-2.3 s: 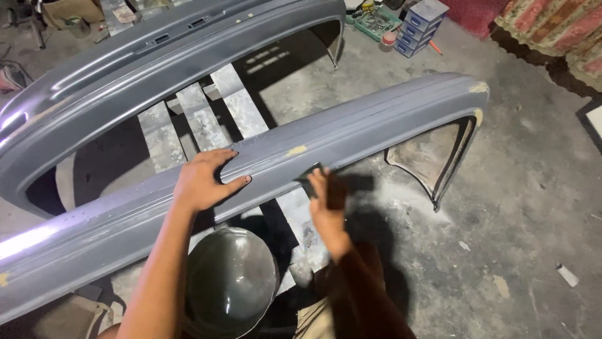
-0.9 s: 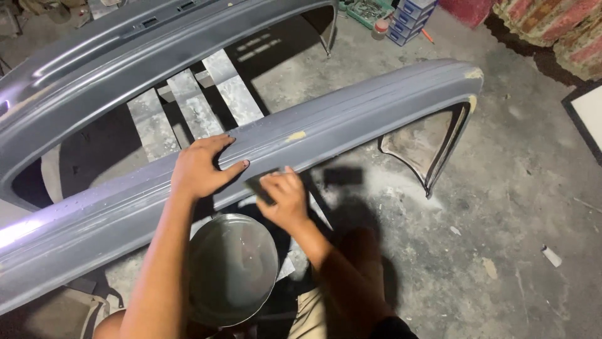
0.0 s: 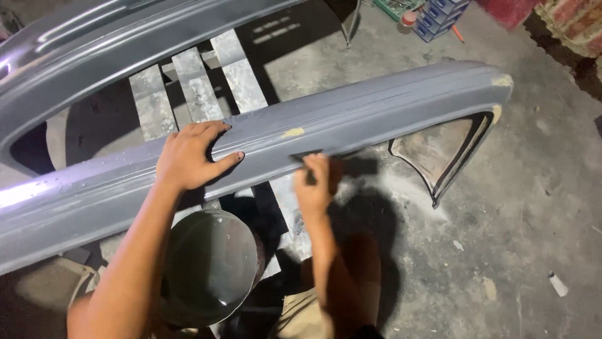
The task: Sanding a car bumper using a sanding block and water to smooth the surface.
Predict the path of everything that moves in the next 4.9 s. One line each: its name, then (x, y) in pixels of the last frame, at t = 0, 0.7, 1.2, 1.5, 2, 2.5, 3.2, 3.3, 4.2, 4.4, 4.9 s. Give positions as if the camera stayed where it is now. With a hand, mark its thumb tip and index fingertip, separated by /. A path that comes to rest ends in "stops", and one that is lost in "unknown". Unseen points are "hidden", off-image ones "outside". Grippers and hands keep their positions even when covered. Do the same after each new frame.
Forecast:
dark folded sandpaper: (307, 162) (251, 187) (253, 185) (308, 156) (316, 147) (318, 152) (268, 173) (288, 161) (272, 176) (325, 158) (299, 176)
right hand: (307, 168)/(305, 160) (255, 186)/(256, 179) (264, 186)/(260, 180) (303, 165)/(302, 163) (307, 160)/(308, 157) (311, 160)/(312, 156) (272, 175)/(273, 171) (290, 168)/(289, 164) (282, 181)/(277, 173) (321, 167)/(327, 164) (302, 179)/(294, 166)

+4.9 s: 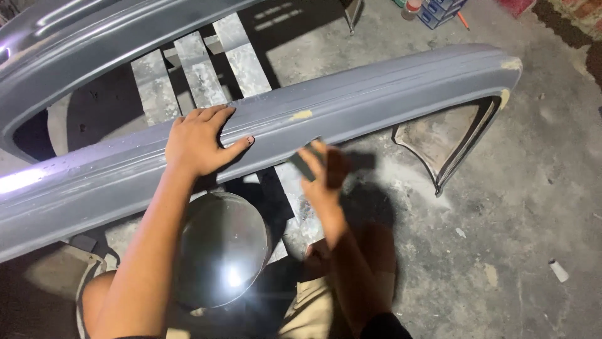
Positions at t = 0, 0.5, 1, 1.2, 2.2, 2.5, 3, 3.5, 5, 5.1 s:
dark folded sandpaper: (306, 159) (341, 143) (378, 141) (380, 154) (385, 148) (376, 147) (373, 149) (368, 147) (310, 145) (299, 142)
left hand: (249, 139)/(233, 111) (251, 139)/(234, 112) (254, 149)/(237, 110) (262, 156)/(246, 109) (361, 131)/(361, 76) (319, 140)/(318, 80) (271, 158)/(287, 132) (253, 183)/(273, 150) (204, 171)/(197, 119) (204, 170)/(197, 119)
right hand: (308, 162)/(301, 149) (335, 148)/(330, 142) (373, 140)/(369, 131) (378, 147)/(378, 139) (384, 145)/(394, 142) (377, 134)/(380, 141) (376, 136)/(377, 141) (372, 135)/(374, 138) (292, 148)/(304, 128) (282, 152)/(291, 131)

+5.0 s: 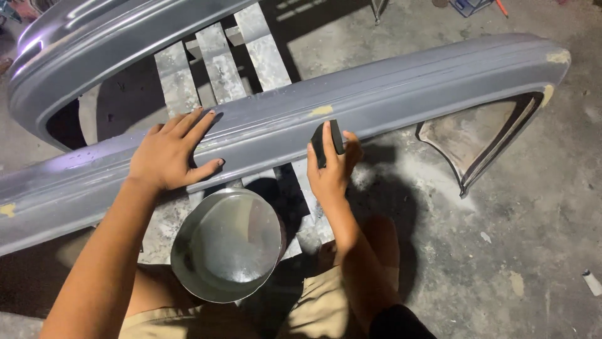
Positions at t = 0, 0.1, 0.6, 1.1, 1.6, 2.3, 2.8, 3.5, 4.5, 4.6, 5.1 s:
dark folded sandpaper: (327, 142) (317, 139) (343, 129) (338, 129) (308, 137) (351, 128) (307, 138) (353, 141) (361, 143) (361, 138) (348, 131)
left hand: (220, 166)/(214, 113) (220, 164)/(214, 113) (220, 162)/(214, 114) (224, 160)/(214, 114) (271, 154)/(242, 103) (272, 153)/(245, 103) (271, 154)/(245, 103) (268, 147)/(261, 104) (322, 164)/(341, 126) (309, 166)/(329, 128) (264, 170)/(286, 138)
right hand: (309, 145)/(322, 125) (298, 149)/(308, 127) (324, 137)/(326, 119) (319, 132)/(326, 138) (304, 146)/(305, 127) (333, 137)/(337, 124) (308, 151)/(304, 132) (341, 148)/(342, 139) (358, 140)/(358, 140) (352, 139)/(352, 141) (331, 138)/(333, 125)

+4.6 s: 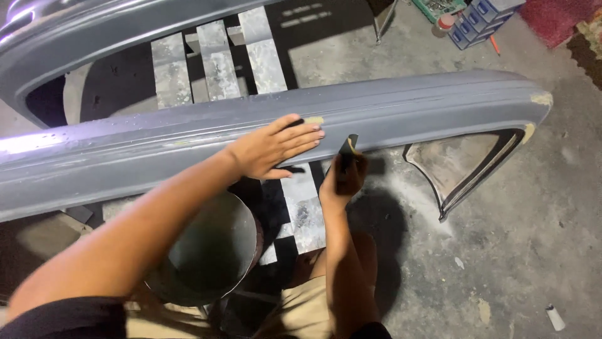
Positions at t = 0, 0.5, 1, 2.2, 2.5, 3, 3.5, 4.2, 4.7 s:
dark folded sandpaper: (348, 153) (336, 145) (292, 145) (337, 140) (366, 145) (367, 154) (364, 146) (352, 143) (339, 141)
left hand: (294, 175)/(318, 140) (248, 174)/(274, 145) (251, 173)/(279, 144) (251, 178)/(277, 144) (251, 178)/(278, 145) (312, 172)/(339, 138) (283, 172)/(311, 138) (288, 173)/(315, 138) (247, 173)/(276, 145)
right hand: (339, 153)/(339, 156) (319, 150)/(322, 138) (291, 153)/(295, 141) (318, 152)/(315, 155) (350, 152)/(347, 155) (361, 156)/(358, 150) (357, 153)/(362, 141) (343, 148)/(341, 140) (330, 149)/(322, 137)

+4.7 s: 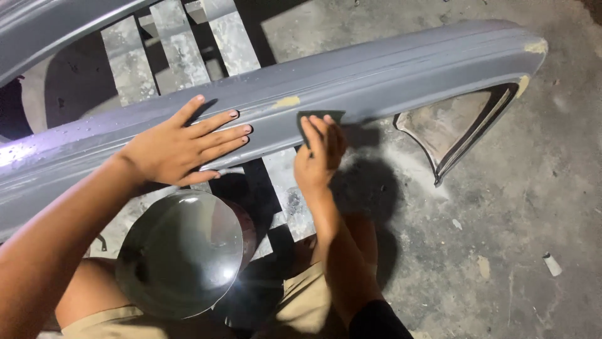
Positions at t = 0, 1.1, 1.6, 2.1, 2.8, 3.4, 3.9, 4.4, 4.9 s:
dark folded sandpaper: (320, 123) (321, 120) (314, 122) (283, 125) (289, 124) (282, 125) (275, 128) (270, 131) (279, 128)
right hand: (311, 133)/(301, 121) (309, 131)/(293, 117) (298, 137)/(283, 123) (284, 138)/(269, 127) (291, 137)/(278, 123) (284, 140)/(268, 126) (278, 145)/(263, 128) (277, 142)/(256, 131) (289, 143)/(271, 128)

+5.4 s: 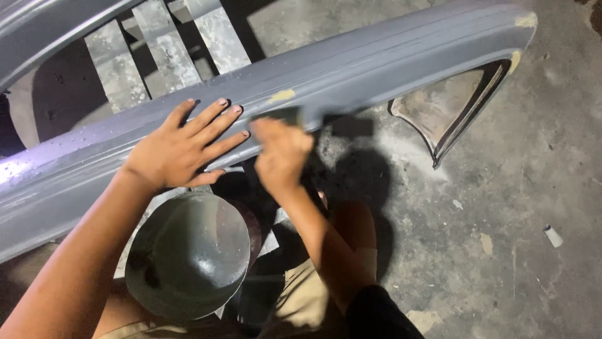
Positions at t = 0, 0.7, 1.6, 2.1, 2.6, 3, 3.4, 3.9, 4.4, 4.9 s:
dark folded sandpaper: (277, 120) (306, 112) (360, 122) (359, 118) (346, 117) (333, 115) (294, 115) (257, 131) (260, 131) (270, 128)
left hand: (225, 170)/(247, 133) (226, 169)/(247, 134) (265, 164)/(290, 120) (279, 159)/(306, 114) (247, 170)/(272, 126) (225, 177)/(247, 133) (187, 181)/(206, 132) stops
right hand: (281, 134)/(269, 121) (295, 128)/(274, 114) (356, 130)/(351, 117) (355, 124)/(350, 113) (341, 123)/(336, 114) (329, 121)/(320, 113) (294, 123)/(278, 112) (265, 139)/(247, 121) (266, 137)/(248, 123) (268, 135)/(254, 121)

